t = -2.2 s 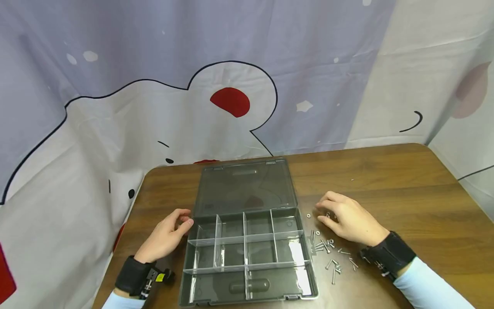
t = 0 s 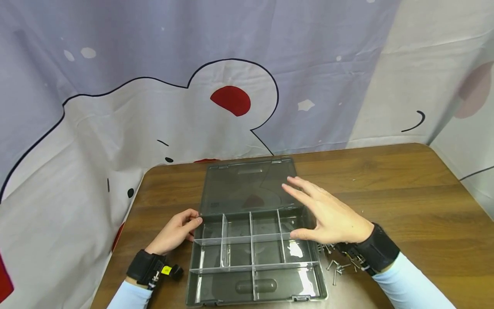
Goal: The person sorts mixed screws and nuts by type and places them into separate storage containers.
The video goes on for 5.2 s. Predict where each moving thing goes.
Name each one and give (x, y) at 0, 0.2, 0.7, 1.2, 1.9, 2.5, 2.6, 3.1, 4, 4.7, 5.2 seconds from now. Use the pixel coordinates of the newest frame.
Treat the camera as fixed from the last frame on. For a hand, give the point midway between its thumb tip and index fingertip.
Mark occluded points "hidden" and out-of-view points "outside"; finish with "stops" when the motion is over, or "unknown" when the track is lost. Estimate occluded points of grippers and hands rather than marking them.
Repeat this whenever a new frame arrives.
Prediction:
silver hex nut: hidden hidden (325, 201) (325, 201) (324, 202) (308, 206) (306, 208) (300, 214) (284, 232) stops
right hand: (284, 207) (291, 202) (310, 188) (319, 200) (322, 201) (309, 206) (306, 208) (299, 213) (290, 211) (320, 212) (328, 214)

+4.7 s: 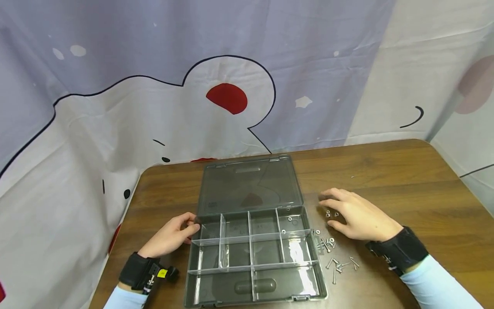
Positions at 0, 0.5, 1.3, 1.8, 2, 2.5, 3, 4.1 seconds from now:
silver hex nut: (337, 215) (337, 215) (327, 211) (297, 215) (293, 217) (286, 224) stops
right hand: (319, 211) (328, 212) (322, 210) (296, 215) (291, 217) (284, 215) (307, 209) (322, 216)

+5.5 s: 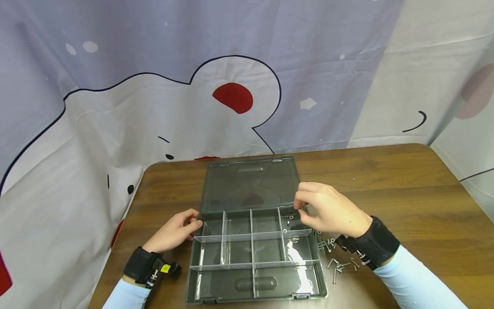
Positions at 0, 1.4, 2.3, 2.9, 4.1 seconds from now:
silver hex nut: (299, 210) (293, 230) stops
silver hex nut: (333, 240) (333, 240) (333, 240) (335, 237) (300, 214)
right hand: (297, 210) (306, 219) (327, 238) (331, 235) (297, 215)

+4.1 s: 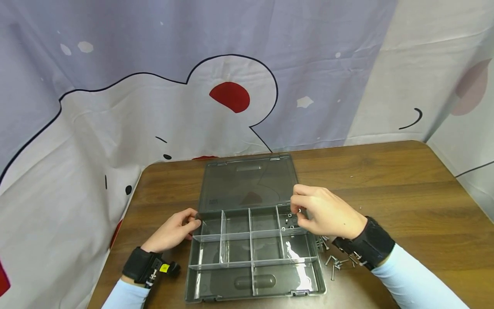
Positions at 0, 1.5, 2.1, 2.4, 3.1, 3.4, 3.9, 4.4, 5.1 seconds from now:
silver hex nut: (298, 212) (300, 230) stops
silver hex nut: (317, 229) (317, 229) (317, 227) (317, 227) (315, 215) (308, 214) (302, 216) stops
right hand: (295, 213) (311, 220) (315, 226) (317, 225) (314, 214) (306, 214) (300, 215) (288, 213) (307, 204)

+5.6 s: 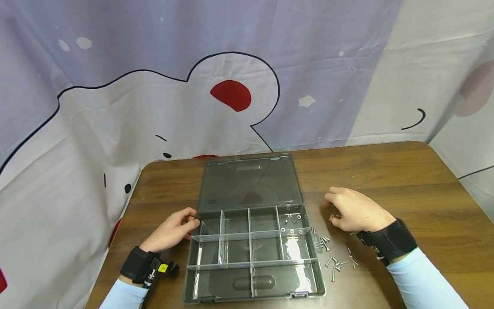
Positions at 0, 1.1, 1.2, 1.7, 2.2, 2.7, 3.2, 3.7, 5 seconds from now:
silver hex nut: (332, 216) (327, 211) (325, 209) (313, 211) (305, 216) (292, 228) stops
right hand: (326, 212) (325, 209) (323, 208) (311, 210) (302, 215) (288, 215) (305, 196) (334, 179) (356, 190)

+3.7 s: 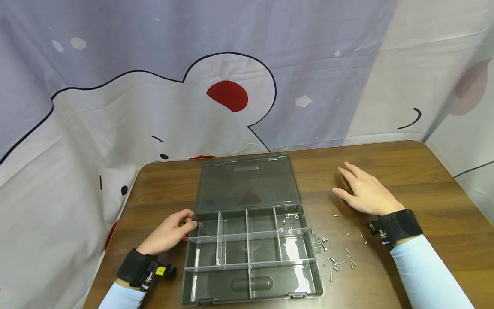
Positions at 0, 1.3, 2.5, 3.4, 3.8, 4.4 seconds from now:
tiny silver screw: hidden (353, 183) (321, 208) (295, 244) hidden hidden
right hand: (332, 179) (353, 190) (321, 207) (289, 241) (284, 236) (298, 217)

